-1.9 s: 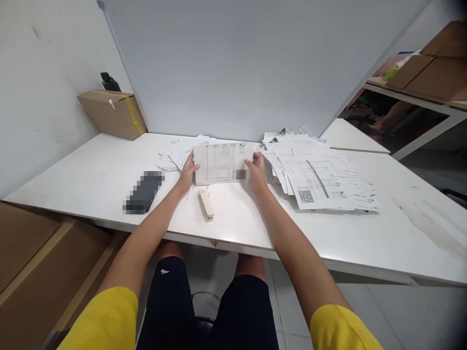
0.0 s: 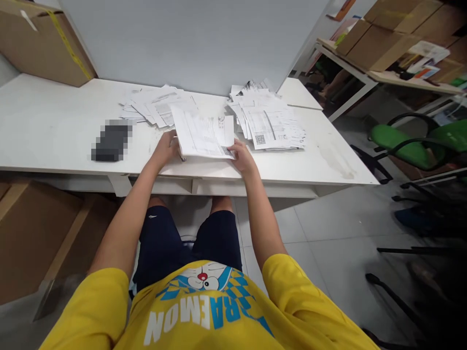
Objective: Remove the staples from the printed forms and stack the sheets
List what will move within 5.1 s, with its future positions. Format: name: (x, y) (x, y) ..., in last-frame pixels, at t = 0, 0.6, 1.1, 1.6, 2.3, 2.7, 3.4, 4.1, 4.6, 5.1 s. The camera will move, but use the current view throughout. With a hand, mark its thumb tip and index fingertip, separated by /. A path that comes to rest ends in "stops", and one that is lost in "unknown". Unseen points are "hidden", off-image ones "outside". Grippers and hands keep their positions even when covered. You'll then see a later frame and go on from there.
printed form set with QR code: (204, 135) (215, 167) (214, 171) (214, 169) (213, 169) (214, 168) (259, 116) stops
printed form set with dense table: (174, 104) (174, 104) (174, 104) (174, 104) (174, 104) (174, 104) (174, 104) (169, 110) (168, 110) (173, 116)
cream stapler: (179, 154) (181, 155) (184, 153) (185, 153) (184, 155) (183, 153) (176, 160) (177, 164) stops
left hand: (185, 139)/(184, 137) (185, 146)/(190, 148) (186, 146)/(190, 148) (187, 147)/(191, 150) (183, 147)/(189, 152) (181, 146)/(187, 152) (179, 153)/(184, 145) (171, 148)/(175, 143) (171, 146)/(176, 142) (156, 127)/(148, 113)
right hand: (224, 147)/(221, 142) (237, 168)/(232, 161) (235, 170)/(230, 161) (234, 169)/(231, 161) (232, 168)/(230, 161) (234, 165)/(232, 159) (263, 132)/(271, 131) (166, 127)/(165, 126) (174, 123)/(171, 128) (176, 132)/(180, 120)

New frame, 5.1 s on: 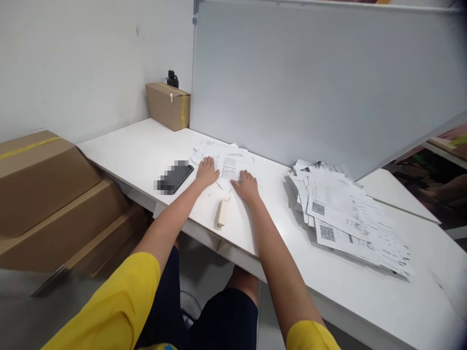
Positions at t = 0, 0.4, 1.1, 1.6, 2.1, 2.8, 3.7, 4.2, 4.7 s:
printed form set with dense table: (236, 166) (240, 160) (242, 159) (236, 158) (235, 156) (245, 160) (246, 153) stops
left hand: (218, 170)/(216, 157) (225, 172)/(220, 158) (229, 167)/(234, 167) (230, 159)/(233, 160) (225, 154)/(228, 146) (225, 151)/(226, 150) (217, 144)/(222, 150) (225, 147)/(223, 153) (224, 148)/(222, 153)
right hand: (233, 180)/(240, 171) (245, 173)/(251, 169) (242, 173)/(247, 169) (248, 176)/(243, 167) (238, 173)/(236, 159) (260, 168)/(260, 161) (261, 170)/(260, 167) stops

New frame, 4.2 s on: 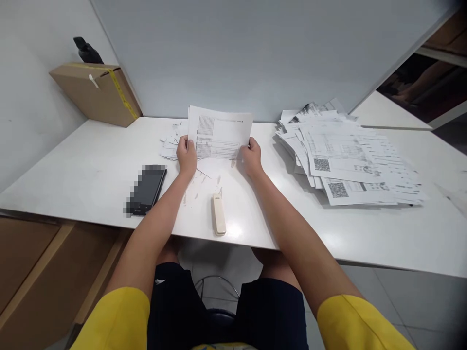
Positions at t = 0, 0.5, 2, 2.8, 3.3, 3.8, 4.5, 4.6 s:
printed form set with dense table: (219, 135) (218, 136) (269, 235) (260, 230) (261, 226) (269, 234) (343, 155) (335, 144)
left hand: (192, 134)/(193, 142) (191, 136)/(192, 142) (235, 213)/(243, 201) (237, 217)/(243, 206) (236, 216)/(239, 207) (229, 211)/(233, 211) (219, 206)/(225, 193) (207, 189)/(211, 178)
right hand: (243, 149)/(242, 145) (241, 149)/(240, 146) (318, 295)/(315, 274) (314, 277)/(311, 252) (313, 272)/(310, 248) (323, 284)/(320, 263) (325, 189)/(332, 166) (305, 191)/(315, 166)

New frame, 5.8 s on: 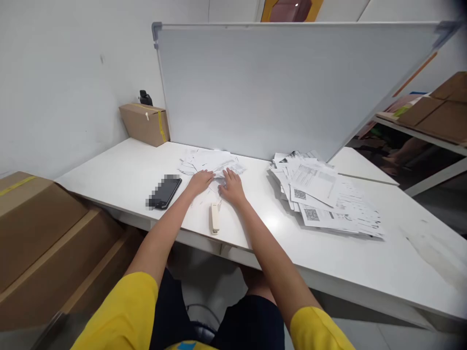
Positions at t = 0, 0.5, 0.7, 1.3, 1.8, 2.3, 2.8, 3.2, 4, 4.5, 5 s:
printed form set with gray bands: (219, 165) (226, 171) stops
left hand: (211, 180)/(215, 176) (212, 182)/(224, 180) (209, 178)/(220, 168) (213, 171)/(212, 165) (210, 170)/(207, 163) (211, 171)/(211, 166) (209, 172)/(211, 168) (209, 172)/(210, 168) (208, 172)/(210, 166) stops
right hand: (220, 186)/(222, 172) (228, 185)/(221, 180) (232, 182)/(225, 176) (216, 185)/(217, 170) (249, 170)/(253, 164) (248, 176)/(250, 174) (248, 176)/(249, 174) (247, 177)/(248, 175) (246, 178)/(245, 175) stops

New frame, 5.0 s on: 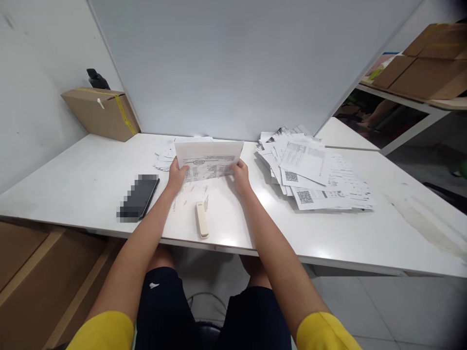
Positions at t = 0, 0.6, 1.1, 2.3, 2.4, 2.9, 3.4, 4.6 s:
printed form set with gray bands: (208, 160) (209, 159) (238, 177) (255, 265) (248, 258) (321, 187) (312, 165) (313, 163)
white sheets with small black mark: hidden hidden hidden (203, 165) (203, 165) (203, 165) (203, 165) (223, 160)
left hand: (189, 167)/(187, 157) (190, 167)/(187, 156) (187, 177)/(185, 171) (199, 235)/(216, 216) (195, 234)/(215, 215) (192, 230)/(212, 210) (191, 223)/(198, 193) (189, 168)/(197, 160)
right hand: (230, 167)/(229, 163) (230, 167)/(228, 162) (255, 199)/(255, 191) (287, 268)/(284, 244) (286, 266)/(282, 242) (349, 220)/(350, 214) (313, 187)/(335, 186) (242, 170)/(246, 166)

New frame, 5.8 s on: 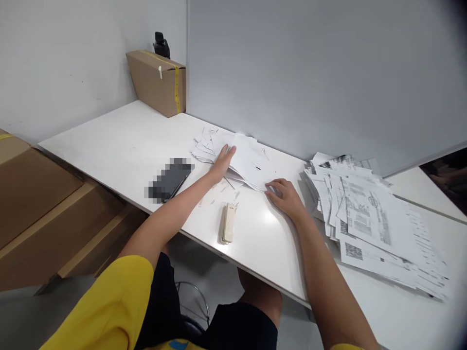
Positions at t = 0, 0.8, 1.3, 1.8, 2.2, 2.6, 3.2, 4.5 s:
white sheets with small black mark: (252, 163) (293, 184) (291, 177) (292, 187) (294, 179) (290, 175) (291, 344) outside
left hand: (234, 153)/(231, 142) (255, 169)/(252, 158) (257, 162)/(245, 161) (256, 164)/(248, 159) (253, 156)/(247, 158) (257, 160)/(248, 161) (246, 206)/(245, 204) (243, 218)/(250, 212)
right hand: (268, 191)/(266, 186) (348, 181)/(314, 175) (309, 193)/(314, 185) (330, 192)/(319, 178) (313, 193)/(317, 186) (304, 189)/(300, 184) (299, 289)/(293, 269) (301, 304)/(296, 283)

